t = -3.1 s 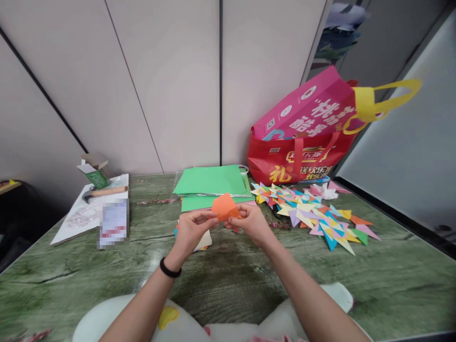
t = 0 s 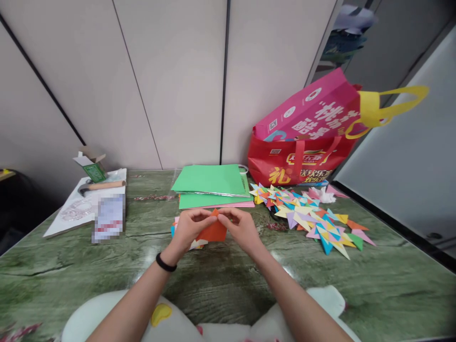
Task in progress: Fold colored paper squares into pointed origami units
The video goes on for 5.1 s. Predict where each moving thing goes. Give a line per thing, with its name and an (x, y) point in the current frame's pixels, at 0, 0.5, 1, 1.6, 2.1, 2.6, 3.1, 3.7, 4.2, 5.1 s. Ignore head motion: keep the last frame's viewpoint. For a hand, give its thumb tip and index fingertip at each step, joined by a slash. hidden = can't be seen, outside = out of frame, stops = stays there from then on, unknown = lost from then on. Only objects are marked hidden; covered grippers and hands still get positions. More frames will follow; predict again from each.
left hand: (217, 218)/(216, 217) (223, 224)/(221, 227) (222, 222)/(220, 225) (215, 215)/(214, 218) stops
right hand: (220, 216)/(216, 214) (220, 215)/(220, 219) (221, 213)/(219, 218) (218, 217)/(217, 214) (221, 217)/(217, 216) (216, 221)/(216, 219) (215, 222)/(217, 219) stops

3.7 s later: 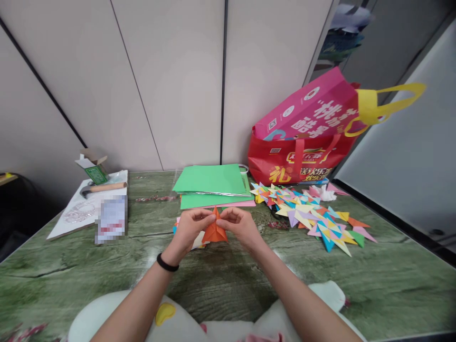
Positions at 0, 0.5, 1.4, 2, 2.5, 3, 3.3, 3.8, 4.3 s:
left hand: (218, 217)/(217, 216) (218, 216)/(214, 214) (218, 217)/(215, 215) (223, 224)/(219, 230) (225, 228)/(220, 233) (224, 226)/(221, 225) (224, 227)/(220, 230) (219, 217)/(219, 213) (219, 219)/(217, 218)
right hand: (217, 223)/(221, 220) (218, 222)/(218, 219) (218, 224)/(219, 219) (220, 220)/(222, 216) (223, 217)/(224, 211) (222, 216)/(222, 209) (222, 215)/(222, 210) (221, 218)/(219, 214) (217, 223)/(215, 220)

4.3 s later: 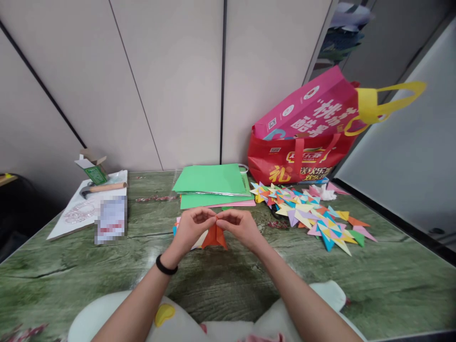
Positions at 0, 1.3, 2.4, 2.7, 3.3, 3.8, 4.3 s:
left hand: (219, 219)/(217, 218) (225, 226)/(217, 235) (224, 227)/(219, 233) (224, 227)/(219, 234) (225, 227)/(216, 234) (225, 225)/(221, 235) (223, 223)/(219, 235)

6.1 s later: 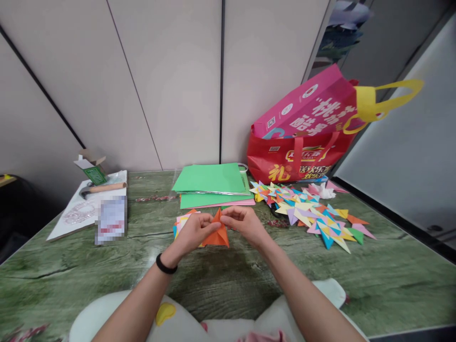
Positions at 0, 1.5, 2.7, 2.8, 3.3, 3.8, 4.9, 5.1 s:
orange origami paper: (217, 233) (221, 237) (216, 228) (216, 228) (214, 228) (215, 234) (193, 214) (202, 222)
left hand: (224, 224)/(213, 233) (229, 230)/(215, 236) (222, 220)/(213, 228) (222, 219)/(212, 229) (220, 219)/(211, 228) (215, 214)/(215, 220) (189, 198)/(186, 204) (202, 204)/(199, 212)
right hand: (221, 219)/(221, 217) (225, 209)/(224, 219) (218, 214)/(221, 222) (218, 215)/(220, 222) (218, 216)/(220, 222) (217, 222)/(219, 226) (219, 222)/(220, 225) (217, 219)/(218, 221)

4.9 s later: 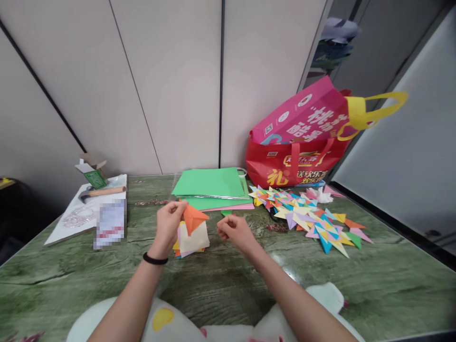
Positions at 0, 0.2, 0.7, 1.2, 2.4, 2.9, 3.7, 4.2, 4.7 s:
orange origami paper: (193, 218) (202, 226) (209, 229) (215, 232) (215, 231) (215, 227) stops
left hand: (189, 202)/(186, 208) (202, 208)/(199, 215) (212, 214)/(213, 217) (218, 226)/(211, 228) (216, 225)/(213, 227) (212, 225)/(213, 225) (213, 222)/(215, 220) stops
right hand: (219, 225)/(220, 229) (217, 223)/(218, 225) (214, 230)/(216, 223) (216, 222)/(215, 217) (216, 224)/(222, 222) (216, 224)/(221, 223) stops

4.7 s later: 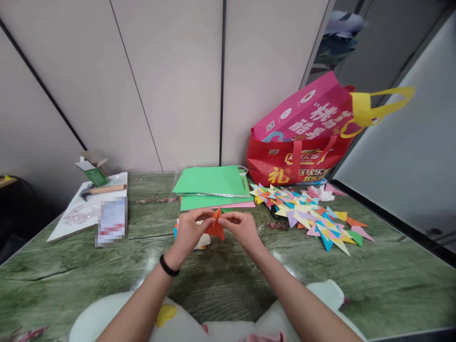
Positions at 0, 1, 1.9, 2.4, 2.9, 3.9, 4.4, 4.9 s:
left hand: (214, 219)/(216, 216) (218, 221)/(214, 220) (218, 220)/(213, 218) (217, 220)/(213, 216) (219, 218)/(215, 212) (218, 218)/(216, 220) (220, 219)/(223, 221) (220, 221)/(224, 221)

